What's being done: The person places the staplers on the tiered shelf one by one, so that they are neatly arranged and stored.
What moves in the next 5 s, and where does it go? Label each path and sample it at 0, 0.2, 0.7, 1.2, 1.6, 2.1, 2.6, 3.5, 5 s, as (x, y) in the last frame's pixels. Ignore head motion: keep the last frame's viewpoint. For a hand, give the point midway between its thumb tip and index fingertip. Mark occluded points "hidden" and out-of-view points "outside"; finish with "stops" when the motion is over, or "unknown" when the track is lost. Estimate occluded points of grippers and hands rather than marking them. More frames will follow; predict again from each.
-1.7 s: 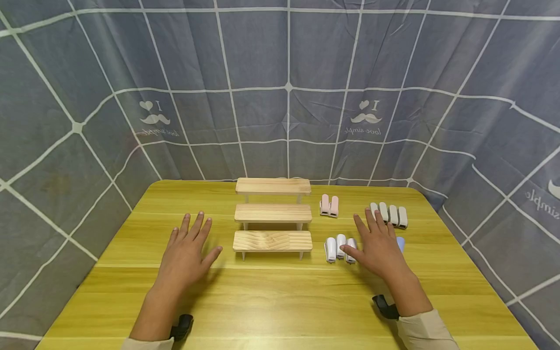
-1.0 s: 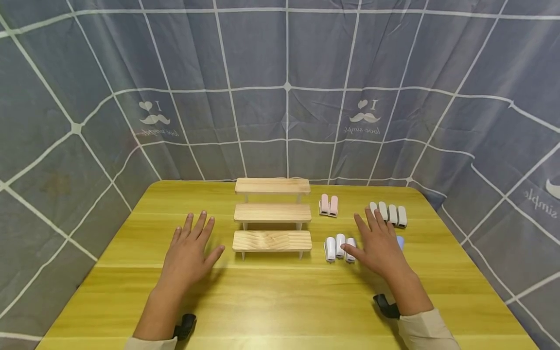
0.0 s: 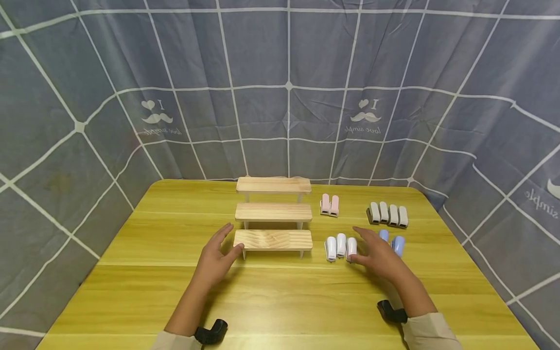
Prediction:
white mini stapler: (352, 248) (352, 248) (352, 248) (352, 248) (353, 248) (355, 242) (349, 230) (303, 215) (260, 184)
right hand: (349, 243) (348, 244) (347, 247) (348, 248) (349, 248) (352, 241) (346, 229) (299, 214) (254, 182)

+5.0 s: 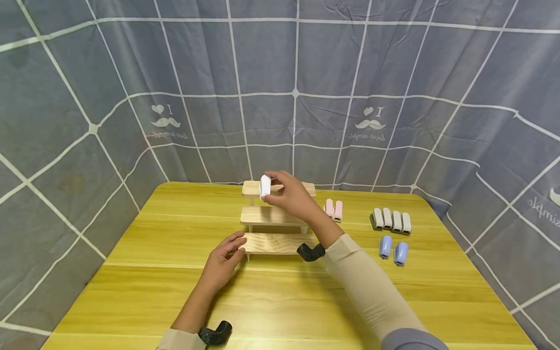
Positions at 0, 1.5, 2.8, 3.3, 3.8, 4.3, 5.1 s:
white mini stapler: (265, 188) (252, 182) stops
right hand: (259, 186) (247, 180) (257, 180) (285, 190) (319, 206) (340, 228) (343, 248)

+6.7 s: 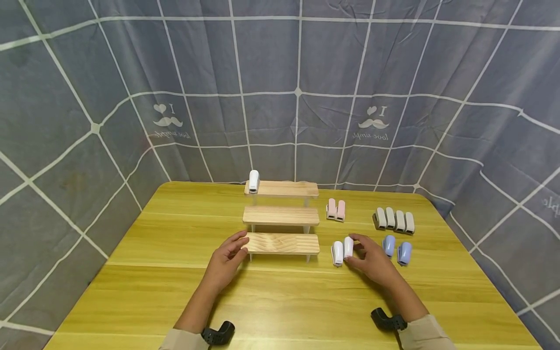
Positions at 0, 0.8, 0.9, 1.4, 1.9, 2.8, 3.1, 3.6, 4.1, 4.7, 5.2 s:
white mini stapler: (348, 248) (350, 237) (350, 234) (340, 222) (323, 209) (285, 185) (277, 183) (270, 182) (269, 180) (265, 181) (265, 181)
right hand: (345, 247) (348, 235) (346, 233) (336, 220) (320, 208) (281, 183) (273, 182) (266, 181) (264, 179) stops

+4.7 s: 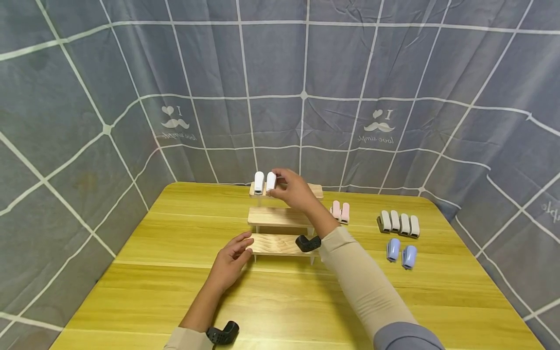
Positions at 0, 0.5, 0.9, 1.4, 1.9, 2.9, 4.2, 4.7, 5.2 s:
right hand: (266, 182) (266, 182) (267, 182) (282, 181) (312, 195) (335, 240) (338, 255) stops

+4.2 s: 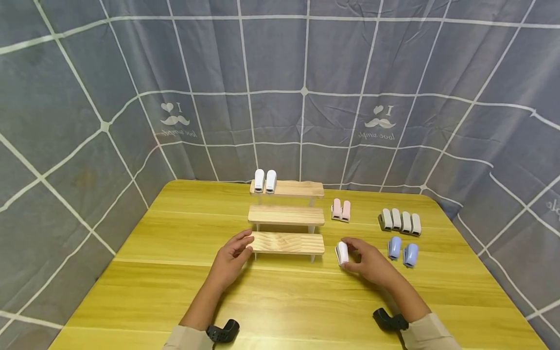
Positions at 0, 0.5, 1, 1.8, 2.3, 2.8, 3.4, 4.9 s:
white mini stapler: (342, 254) (342, 253) (342, 254) (343, 248) (343, 242) (336, 233) (325, 219) (293, 187)
right hand: (339, 253) (339, 253) (339, 254) (340, 247) (340, 242) (332, 232) (321, 220) (289, 186)

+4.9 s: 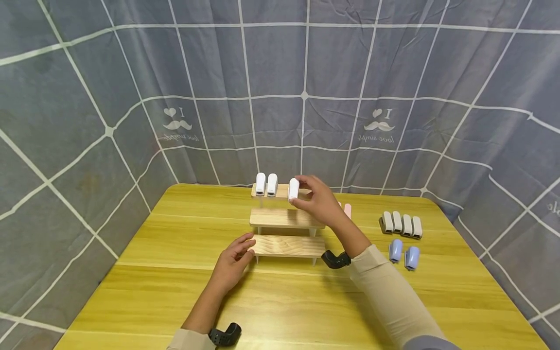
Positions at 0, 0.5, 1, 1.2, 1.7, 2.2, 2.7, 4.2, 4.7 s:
white mini stapler: (293, 190) (287, 183) stops
right hand: (290, 189) (282, 183) (280, 183) (279, 185) (280, 185) (281, 184) (281, 184) (350, 211) (395, 240)

